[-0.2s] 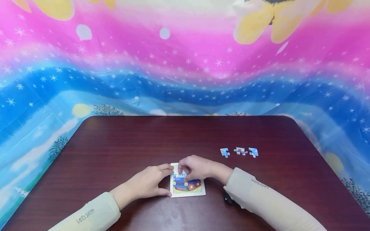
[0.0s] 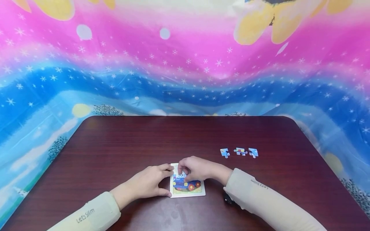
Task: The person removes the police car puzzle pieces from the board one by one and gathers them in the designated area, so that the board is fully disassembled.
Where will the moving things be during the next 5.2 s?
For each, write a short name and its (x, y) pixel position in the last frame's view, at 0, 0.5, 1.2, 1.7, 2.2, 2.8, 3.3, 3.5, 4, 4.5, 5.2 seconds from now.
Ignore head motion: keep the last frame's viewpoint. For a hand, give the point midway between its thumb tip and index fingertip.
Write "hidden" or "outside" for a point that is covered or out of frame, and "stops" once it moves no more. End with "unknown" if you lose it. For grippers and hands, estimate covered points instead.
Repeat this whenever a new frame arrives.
blue and white puzzle piece with car hood and eye: (179, 179) (178, 179) (179, 179) (178, 178) (177, 177) (178, 178) (179, 179) (179, 178) (179, 177) (185, 174) (206, 168)
right hand: (184, 179) (184, 179) (183, 179) (184, 178) (183, 177) (183, 178) (183, 179) (183, 179) (183, 178) (188, 173) (210, 166)

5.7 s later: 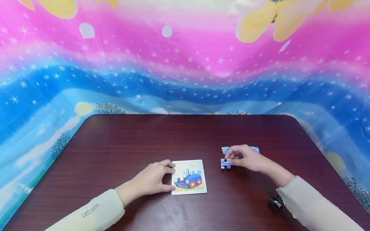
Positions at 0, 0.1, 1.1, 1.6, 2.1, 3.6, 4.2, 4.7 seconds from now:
blue puzzle piece with eye and yellow badge: (188, 176) (188, 176) (188, 176) (188, 176) (188, 176) (188, 174) (188, 173) (194, 170)
right hand: (229, 162) (232, 162) (229, 161) (200, 169) (189, 174) (188, 177) (189, 173) (194, 169)

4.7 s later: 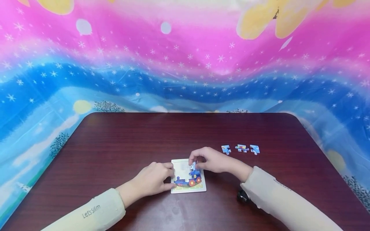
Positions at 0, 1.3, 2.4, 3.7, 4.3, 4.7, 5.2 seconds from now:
blue puzzle piece with eye and yellow badge: (194, 170) (246, 162) stops
right hand: (194, 168) (246, 159) (250, 157) (201, 168) (194, 175) stops

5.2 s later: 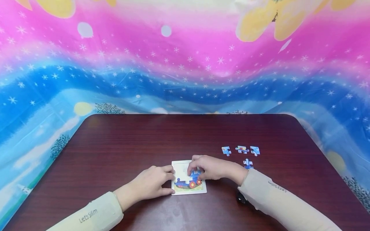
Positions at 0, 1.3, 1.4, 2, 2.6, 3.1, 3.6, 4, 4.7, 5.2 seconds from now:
blue puzzle piece with car rear: (196, 175) (196, 175) (196, 174) (197, 173) (203, 166) (212, 160) (222, 159) (231, 159) (249, 160) (261, 162)
right hand: (194, 178) (195, 178) (195, 178) (197, 174) (203, 166) (212, 158) (221, 158) (230, 157) (249, 158) (260, 159)

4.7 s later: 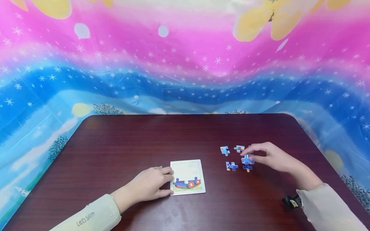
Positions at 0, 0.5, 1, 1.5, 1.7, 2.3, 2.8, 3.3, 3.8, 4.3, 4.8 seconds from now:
blue puzzle piece with car rear: (247, 160) (259, 162) (261, 165) stops
right hand: (247, 157) (259, 159) (262, 161) (265, 162) (263, 161) (230, 161) (203, 169) (188, 179) (185, 182) stops

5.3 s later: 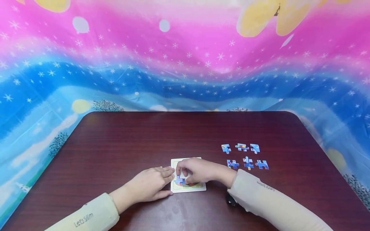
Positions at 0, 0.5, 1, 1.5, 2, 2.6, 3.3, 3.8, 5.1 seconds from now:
yellow and blue corner puzzle piece with car bumper: (179, 183) (179, 182) (180, 182) (180, 182) (186, 181) (207, 178) (233, 181) (238, 182) (238, 184)
right hand: (184, 180) (183, 179) (185, 180) (185, 178) (191, 175) (211, 174) (237, 176) (241, 177) (222, 171)

